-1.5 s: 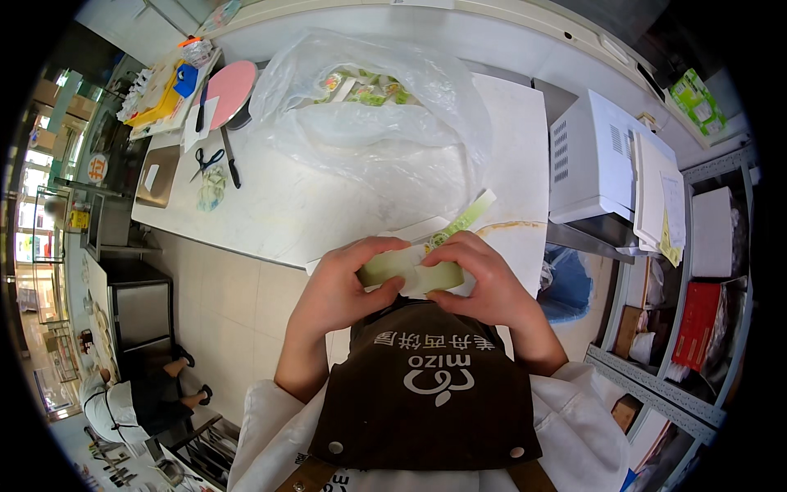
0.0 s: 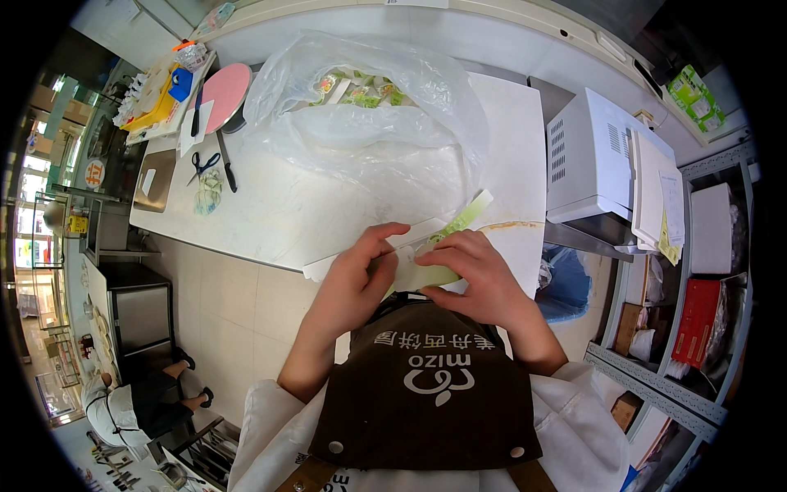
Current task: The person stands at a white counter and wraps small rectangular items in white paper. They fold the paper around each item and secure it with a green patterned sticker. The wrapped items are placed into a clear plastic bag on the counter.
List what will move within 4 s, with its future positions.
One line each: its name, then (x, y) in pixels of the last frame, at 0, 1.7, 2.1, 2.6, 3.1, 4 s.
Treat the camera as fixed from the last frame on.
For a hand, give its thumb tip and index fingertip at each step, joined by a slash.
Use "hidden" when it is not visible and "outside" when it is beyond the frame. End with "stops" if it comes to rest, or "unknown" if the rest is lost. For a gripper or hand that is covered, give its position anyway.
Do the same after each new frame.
green patterned paper band: (418, 272) (416, 287) (420, 289) (424, 275) (422, 269) (421, 269)
left hand: (390, 261)/(404, 234) (391, 274)/(398, 272) (391, 268)/(401, 266) (403, 278)/(411, 261) (416, 288)/(409, 255) (413, 287)/(407, 256)
right hand: (432, 291)/(422, 262) (428, 306)/(416, 280) (428, 308)/(418, 280) (434, 291)/(428, 261) (438, 282)/(433, 250) (436, 284)/(430, 251)

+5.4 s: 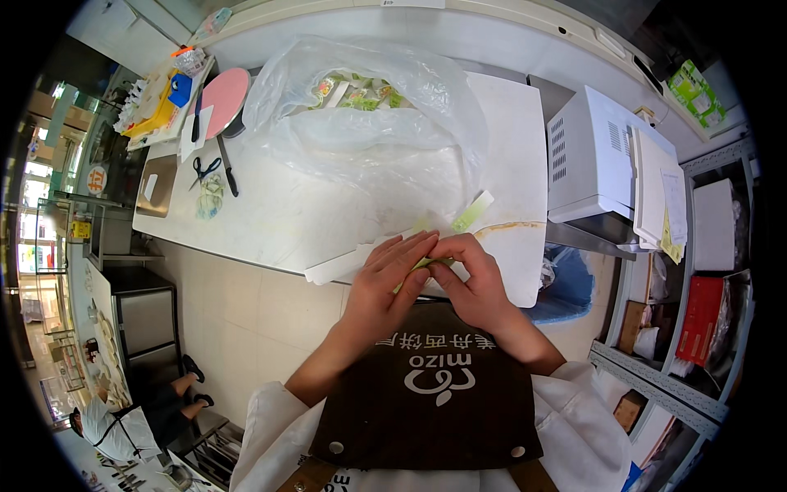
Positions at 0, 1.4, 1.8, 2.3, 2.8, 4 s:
green patterned paper band: (419, 266) (411, 272) (414, 276) (410, 264) (416, 255) (402, 271)
left hand: (424, 272)/(434, 235) (423, 285)/(409, 226) (418, 283)/(424, 242) (367, 250)/(386, 230) (410, 272)/(406, 222) (391, 282)/(383, 217)
right hand: (431, 268)/(432, 254) (433, 282)/(426, 271) (433, 281)/(425, 265) (438, 279)/(435, 244) (438, 284)/(432, 246) (432, 292)/(431, 277)

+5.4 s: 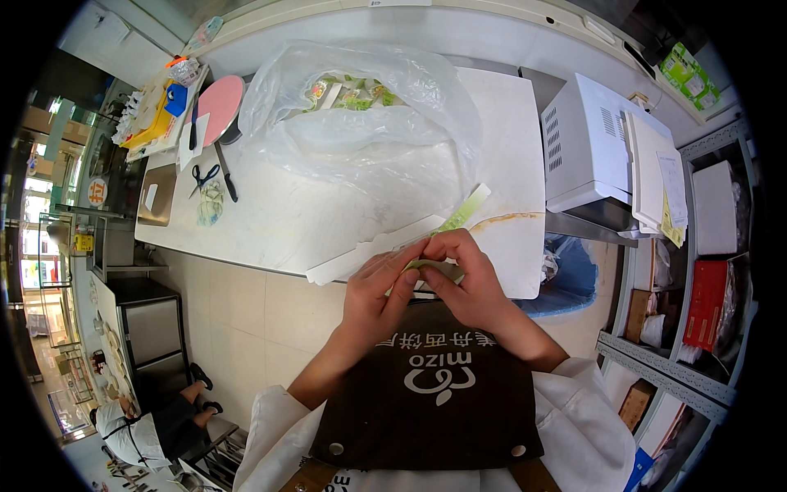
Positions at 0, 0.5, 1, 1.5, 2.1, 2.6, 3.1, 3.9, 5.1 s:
green patterned paper band: (421, 266) (415, 264) (414, 267) (427, 270) (413, 256) (415, 260) (420, 232) (341, 108) (341, 108)
green patterned paper band: (453, 221) (453, 221) (453, 221) (453, 221) (453, 221) (453, 221) (453, 221) (453, 221) (427, 229)
left hand: (414, 272)/(421, 240) (393, 253)/(404, 233) (412, 274)/(417, 243) (422, 286)/(432, 240) (409, 262)/(410, 231) (398, 251)/(403, 228) (379, 250)/(380, 229) (299, 113)/(303, 114) (375, 292)/(367, 270)
right hand: (424, 270)/(425, 251) (428, 267)/(429, 248) (426, 275)/(431, 225) (426, 284)/(433, 210) (423, 276)/(420, 211) (428, 267)/(424, 207) (467, 232)/(454, 189) (425, 276)/(427, 255) (436, 242)/(438, 250)

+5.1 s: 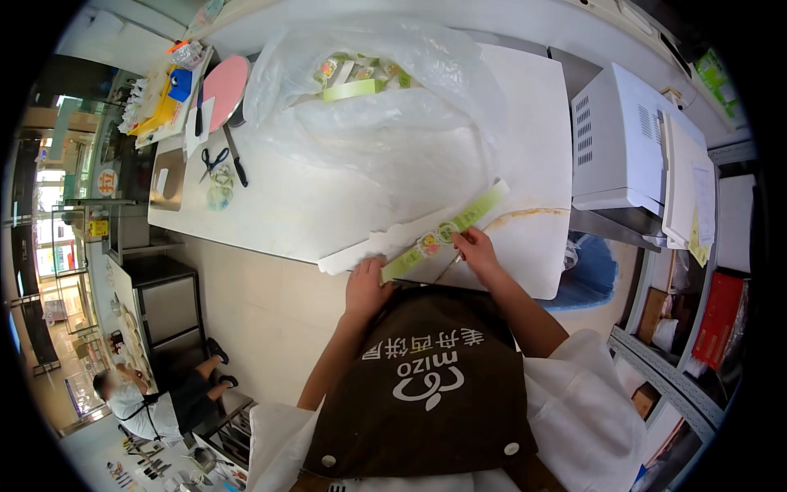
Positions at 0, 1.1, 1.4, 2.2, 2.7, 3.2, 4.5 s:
green patterned paper band: (443, 235) (374, 244) (335, 229) (298, 236) (247, 275) (212, 232) (204, 253)
long white paper strips: (380, 242) (332, 233) (309, 228) (269, 228) stops
left hand: (389, 283)/(381, 260) (310, 255)/(309, 238) (302, 245)/(302, 226) (273, 235)/(281, 231) (253, 222)/(259, 238) (280, 219)/(281, 238) (287, 239)/(287, 253)
right hand: (454, 234)/(456, 241) (432, 238)/(426, 234) (400, 229)/(399, 224) (373, 219)/(368, 211) (378, 189)/(366, 194) (306, 250)/(297, 211) (311, 253)/(308, 238)

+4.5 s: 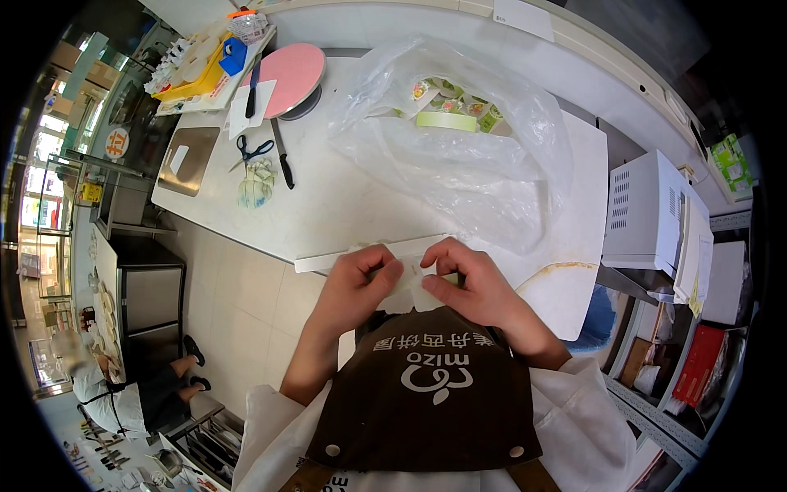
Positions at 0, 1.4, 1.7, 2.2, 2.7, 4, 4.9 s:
left hand: (398, 265)/(390, 280) (405, 266)/(408, 279) (401, 257)/(405, 272) (396, 255)/(401, 270) (398, 269)/(399, 276) (410, 274)/(406, 287) (424, 297)/(421, 265)
right hand: (427, 285)/(428, 268) (437, 273)/(436, 251) (437, 275)/(433, 253) (433, 286)/(426, 263) (432, 287)/(424, 264) (431, 281)/(430, 261) (440, 264)/(434, 245)

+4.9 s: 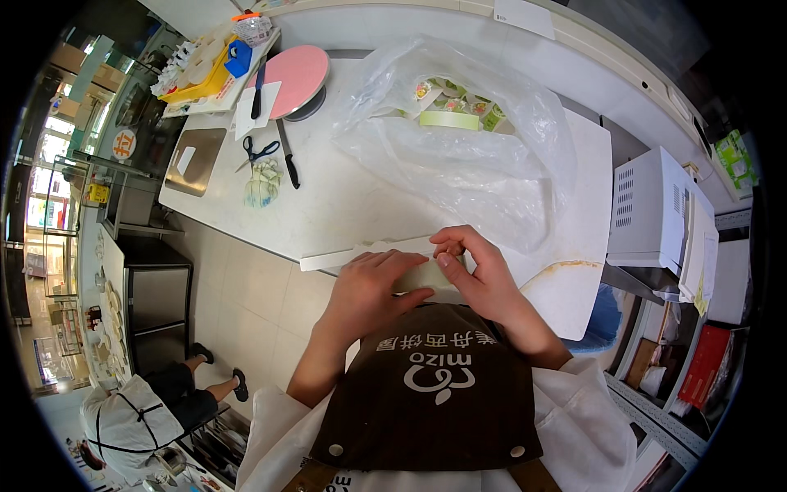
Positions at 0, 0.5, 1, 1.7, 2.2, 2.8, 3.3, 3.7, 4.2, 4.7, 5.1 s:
green patterned paper band: (427, 277) (422, 264) (421, 269) (424, 262) (410, 258) (425, 260) (425, 260) (419, 261) (416, 253) (433, 260) (421, 260)
left hand: (426, 293)/(422, 261) (416, 282)/(413, 245) (412, 289)/(407, 252) (399, 274)/(393, 243) (385, 265)/(384, 234) (413, 276)/(413, 226) (420, 260)/(423, 239) (393, 245)/(400, 235) (404, 253)/(393, 213) (427, 269)/(430, 244) (372, 233)/(383, 216)
right hand: (441, 260)/(435, 241) (435, 280)/(426, 243) (437, 282)/(427, 248) (447, 274)/(440, 220) (450, 273)/(442, 243) (441, 282)/(429, 250) (433, 273)/(431, 242) (435, 274)/(435, 228) (434, 278)/(429, 260) (437, 267)/(435, 245) (442, 263)/(437, 227)

